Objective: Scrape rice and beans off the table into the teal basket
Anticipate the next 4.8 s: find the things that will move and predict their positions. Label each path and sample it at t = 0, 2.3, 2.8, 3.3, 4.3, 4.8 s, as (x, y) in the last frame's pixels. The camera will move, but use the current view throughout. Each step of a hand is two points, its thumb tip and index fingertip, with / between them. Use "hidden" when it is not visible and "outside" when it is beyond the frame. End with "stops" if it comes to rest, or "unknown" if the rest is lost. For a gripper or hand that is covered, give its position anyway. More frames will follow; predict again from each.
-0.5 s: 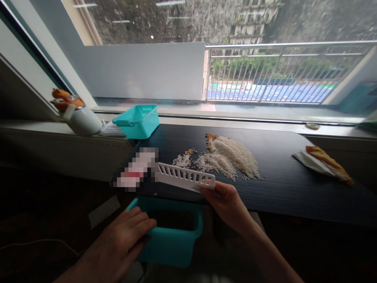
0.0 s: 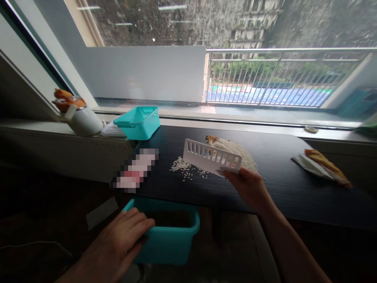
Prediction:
white slotted plastic scraper: (211, 159) hidden (212, 151) (209, 153) (234, 171) (231, 175)
teal basket with beans: (162, 228) (179, 232) (180, 232) (181, 232) (186, 236) (187, 235)
pile of rice and beans: (229, 151) hidden (219, 165) (221, 165) (228, 153) (229, 153)
left hand: (138, 234)/(153, 226) (151, 233)/(170, 227) (153, 232)/(171, 227) (153, 232)/(173, 226) (162, 234)/(179, 232) (163, 233)/(179, 233)

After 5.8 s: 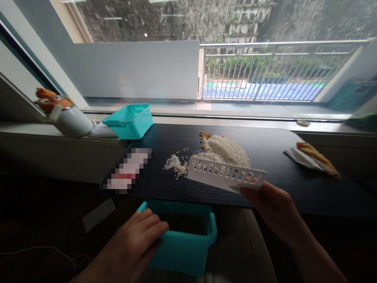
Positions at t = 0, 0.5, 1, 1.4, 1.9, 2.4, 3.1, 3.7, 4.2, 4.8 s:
white slotted plastic scraper: (226, 175) (222, 166) (221, 167) (220, 165) (217, 162) (210, 154) (209, 160) (210, 164) (201, 176) (218, 157)
pile of rice and beans: (221, 152) (222, 147) (221, 147) (222, 146) (220, 144) (217, 154) (219, 145) (222, 147) (220, 152) (214, 154)
right hand: (241, 190)/(236, 183) (238, 179)/(234, 175) (236, 180)/(232, 173) (235, 178)/(230, 171) (231, 173)/(227, 168) (223, 165)/(221, 161) (224, 170)/(221, 166) (225, 176)/(222, 173) (220, 187)/(216, 184) (232, 167)/(229, 163)

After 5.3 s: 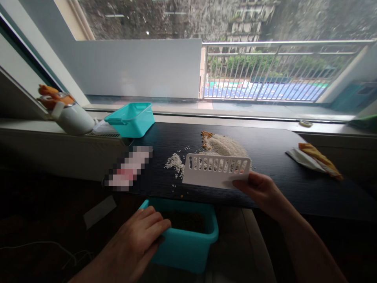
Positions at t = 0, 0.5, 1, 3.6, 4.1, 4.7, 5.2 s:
white slotted plastic scraper: (216, 171) (186, 164) (186, 162) (227, 150) (234, 155) (232, 158) (231, 161)
teal basket with beans: (180, 232) (176, 231) (169, 230) hidden hidden (195, 230) (192, 231)
left hand: (155, 231)/(172, 228) (151, 233)/(167, 226) (142, 235)/(161, 226) unknown
right hand: (231, 182)/(226, 177) (197, 184)/(190, 179) (196, 181)/(193, 187) (241, 161)/(237, 163) (248, 170)/(243, 172) (247, 173)/(242, 175) (247, 175)/(242, 175)

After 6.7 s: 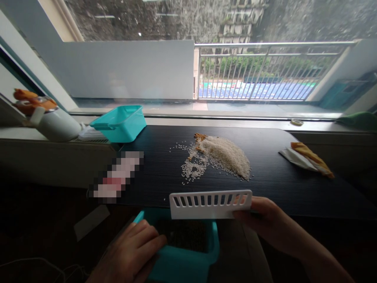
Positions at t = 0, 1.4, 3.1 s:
white slotted plastic scraper: (210, 205) (213, 155) (147, 178)
teal basket with beans: (177, 244) (178, 239) (126, 239)
pile of rice and beans: (218, 156) (204, 158) (216, 155)
left hand: (155, 249)/(169, 241) (151, 242)/(172, 239) (93, 252)/(110, 239)
right hand: (232, 210)/(225, 213) (227, 167)/(225, 169) (166, 184)/(165, 188)

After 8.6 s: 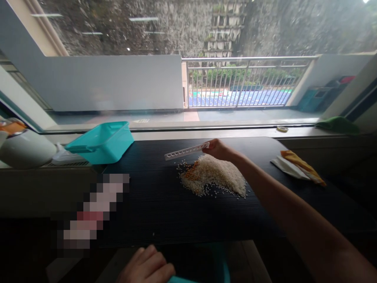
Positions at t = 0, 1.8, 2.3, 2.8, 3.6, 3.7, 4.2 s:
white slotted plastic scraper: (187, 151) (235, 173) (226, 174) (237, 180) (234, 182) (235, 184) (224, 192)
right hand: (202, 148)/(201, 152) (255, 187)/(252, 183) (246, 185)/(244, 182) (256, 195)/(254, 191) (255, 198)/(253, 194) (256, 200)/(255, 196) (248, 204)/(244, 199)

